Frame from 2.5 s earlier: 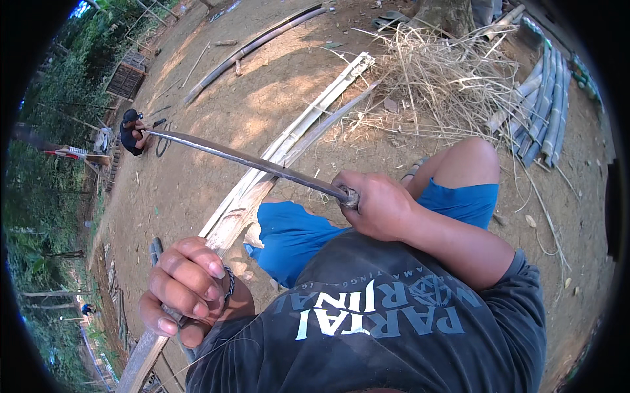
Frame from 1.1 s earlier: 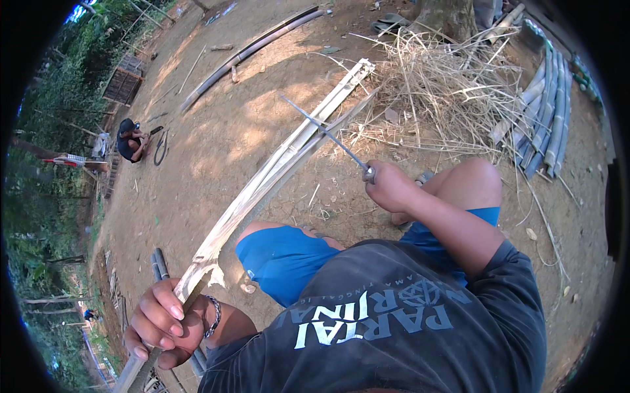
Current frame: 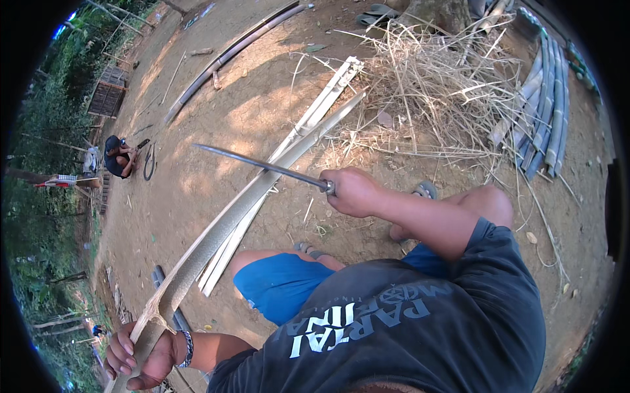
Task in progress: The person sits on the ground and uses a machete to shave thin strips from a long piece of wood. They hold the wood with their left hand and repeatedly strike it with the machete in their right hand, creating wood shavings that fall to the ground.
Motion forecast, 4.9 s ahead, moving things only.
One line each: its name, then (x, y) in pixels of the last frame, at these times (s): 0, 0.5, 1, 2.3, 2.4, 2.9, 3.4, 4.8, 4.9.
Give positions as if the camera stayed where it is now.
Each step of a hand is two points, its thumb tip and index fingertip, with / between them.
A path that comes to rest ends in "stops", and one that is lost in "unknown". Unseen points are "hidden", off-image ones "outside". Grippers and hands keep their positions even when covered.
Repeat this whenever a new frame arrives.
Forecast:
machete: (278, 169) (331, 128) (292, 148) (228, 245) (284, 206) (264, 205) (236, 236) (307, 123) (295, 129)
long split bamboo strip: (209, 244) (212, 228) (213, 231) (204, 333) (210, 335) (203, 327) (197, 301) (213, 209) (214, 210)
left hand: (135, 386)/(114, 373) (125, 370)/(107, 360) (125, 372)/(107, 362) outside outside outside/(144, 391) outside/(126, 383) (104, 357)/(87, 344) (105, 359)/(89, 347)
right hand: (338, 189)/(335, 183) (365, 157)/(364, 154) (346, 161)/(345, 158) (303, 274)/(302, 262) (324, 256)/(324, 246) (327, 244)/(326, 234) (320, 232)/(319, 222) (339, 154)/(339, 151) (337, 155)/(337, 153)

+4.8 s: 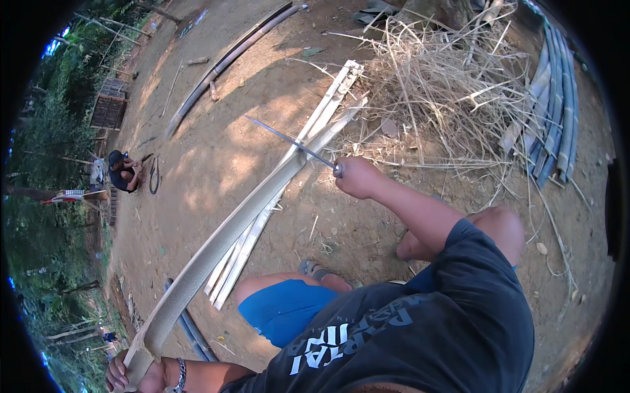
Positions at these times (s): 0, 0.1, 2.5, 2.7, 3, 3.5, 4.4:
machete: (303, 148) (291, 156) (322, 152) (323, 136) (326, 149) (256, 166) (338, 155)
long split bamboo strip: (212, 251) (213, 249) hidden hidden (129, 127) (155, 206) (197, 230)
right hand: (339, 180)/(339, 176) (337, 183)/(337, 178) (334, 191)/(339, 191) (330, 175)/(337, 178) (338, 184)/(345, 175) (311, 203)/(310, 190) (351, 187)/(350, 183)

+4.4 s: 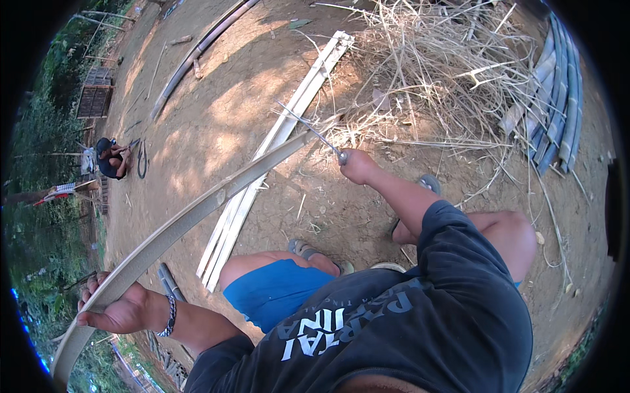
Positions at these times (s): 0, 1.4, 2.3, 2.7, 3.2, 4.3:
machete: (319, 136) (305, 134) (332, 161) (349, 181) (267, 193) (245, 222)
long split bamboo strip: (167, 236) (200, 205) (118, 244) (111, 290) (118, 323) (192, 351)
left hand: (88, 335)/(74, 306) (62, 294)/(64, 275) (69, 314)/(52, 281) (80, 339)/(70, 304) (107, 352)/(91, 318) (175, 390)/(158, 365)
right hand: (335, 169)/(334, 166) (345, 153)/(346, 152) (323, 182)/(326, 182) (341, 209)/(344, 208) (301, 250)/(305, 235) (308, 251)/(307, 241)

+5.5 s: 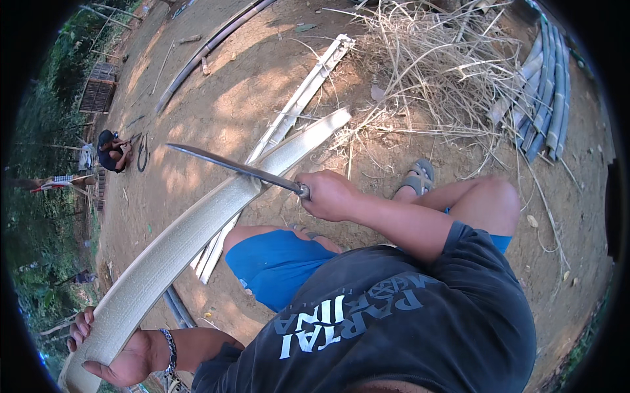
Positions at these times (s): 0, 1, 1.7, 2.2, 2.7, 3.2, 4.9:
machete: (251, 172) (347, 113) (318, 123) (363, 119) (297, 134) (369, 126) (356, 185)
long split bamboo strip: (187, 236) (211, 173) (215, 169) (220, 165) (229, 184) (233, 177) (53, 221)
right hand: (313, 192)/(310, 186) (361, 142)/(360, 142) (349, 145)/(348, 144) (369, 141)/(372, 142) (336, 149)/(334, 146) (371, 144)/(373, 147) (265, 190)/(270, 158)

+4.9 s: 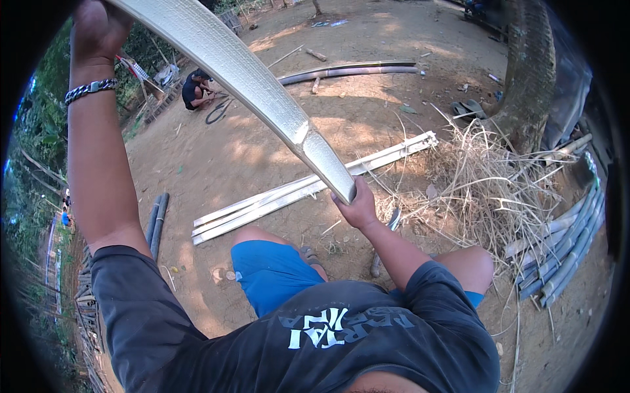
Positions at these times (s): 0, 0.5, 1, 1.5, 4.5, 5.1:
machete: (390, 230) (390, 230) (390, 230) (390, 230) (417, 228) (425, 190)
long split bamboo strip: (236, 71) (346, 66) (348, 61) (363, 104) (293, 99) (250, 136)
right hand: (332, 196)/(347, 179) (351, 110)/(319, 102) (384, 45)/(319, 51) (384, 73)/(373, 78) (406, 238)/(423, 231) (403, 228)/(409, 222)

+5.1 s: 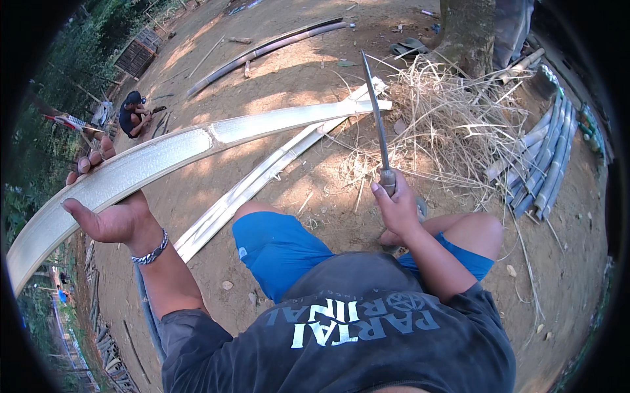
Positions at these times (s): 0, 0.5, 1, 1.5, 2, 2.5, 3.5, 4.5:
machete: (381, 138) (285, 157) (309, 162) (285, 187) (259, 200) (276, 152) (274, 138) (330, 126)
long split bamboo strip: (172, 151) (191, 201) (210, 219) (229, 222) (221, 206) (231, 166) (242, 146) (216, 142)
left hand: (60, 214)/(72, 175) (96, 293)/(89, 244) (131, 337)/(104, 283) (175, 314)/(150, 245) (104, 319)/(98, 276) (89, 267)/(83, 228) (86, 226)/(79, 195) (91, 194)/(103, 159)
right hand: (372, 184)/(375, 175) (309, 206)/(316, 194) (333, 211)/(340, 201) (321, 219)/(325, 206) (308, 224)/(309, 213) (324, 183)/(323, 178) (326, 170)/(327, 166) (351, 160)/(352, 159)

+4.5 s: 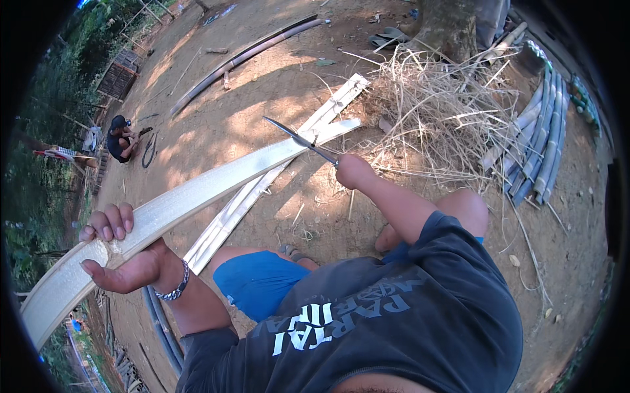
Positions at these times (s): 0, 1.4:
machete: (310, 145) (234, 198)
long split bamboo strip: (187, 196) (186, 211)
left hand: (85, 272)/(87, 236) (84, 304)/(77, 269)
right hand: (340, 172)/(341, 169) (300, 217)/(297, 209)

